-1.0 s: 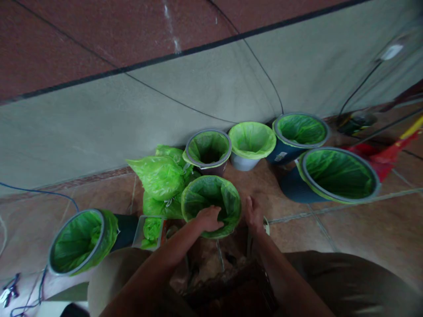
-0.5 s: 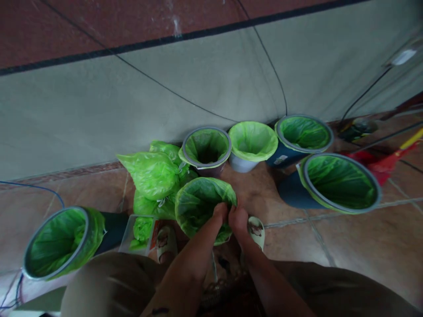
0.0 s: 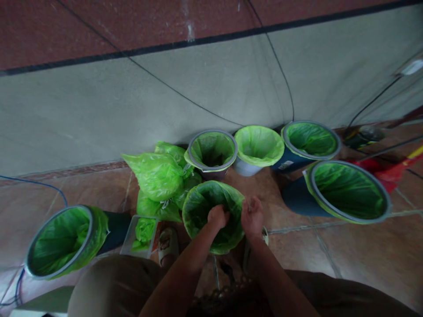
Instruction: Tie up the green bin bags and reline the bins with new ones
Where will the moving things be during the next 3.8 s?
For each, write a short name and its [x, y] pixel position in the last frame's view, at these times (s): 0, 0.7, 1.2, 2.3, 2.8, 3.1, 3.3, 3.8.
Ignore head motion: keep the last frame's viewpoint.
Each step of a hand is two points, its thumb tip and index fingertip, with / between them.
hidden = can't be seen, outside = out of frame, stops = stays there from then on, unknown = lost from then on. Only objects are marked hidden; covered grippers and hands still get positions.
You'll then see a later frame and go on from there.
right hand: [245, 202]/[252, 196] [227, 176]/[226, 181] [224, 186]/[222, 184] [221, 183]/[218, 181] [226, 187]/[227, 189] [237, 196]/[238, 196] [232, 179]/[230, 179] [227, 189]/[225, 183]

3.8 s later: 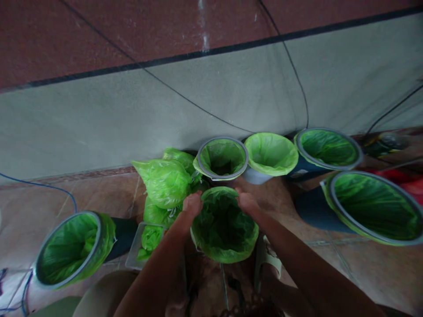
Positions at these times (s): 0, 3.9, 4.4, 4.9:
green bin bag: [224, 224] [230, 230] [233, 228] [233, 228]
left hand: [202, 202]/[201, 195] [203, 221]/[196, 216] [208, 224]/[195, 214] [188, 209]/[181, 202]
right hand: [238, 199]/[235, 192] [249, 194]/[254, 191] unknown

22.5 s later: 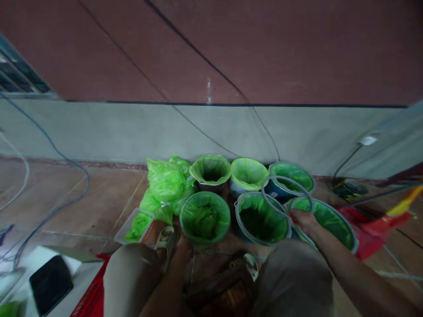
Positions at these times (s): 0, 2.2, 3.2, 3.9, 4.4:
right hand: [288, 209]/[286, 210] [231, 219]/[228, 215] [228, 203]/[226, 200] [230, 203]/[229, 199] [227, 200]/[227, 203]

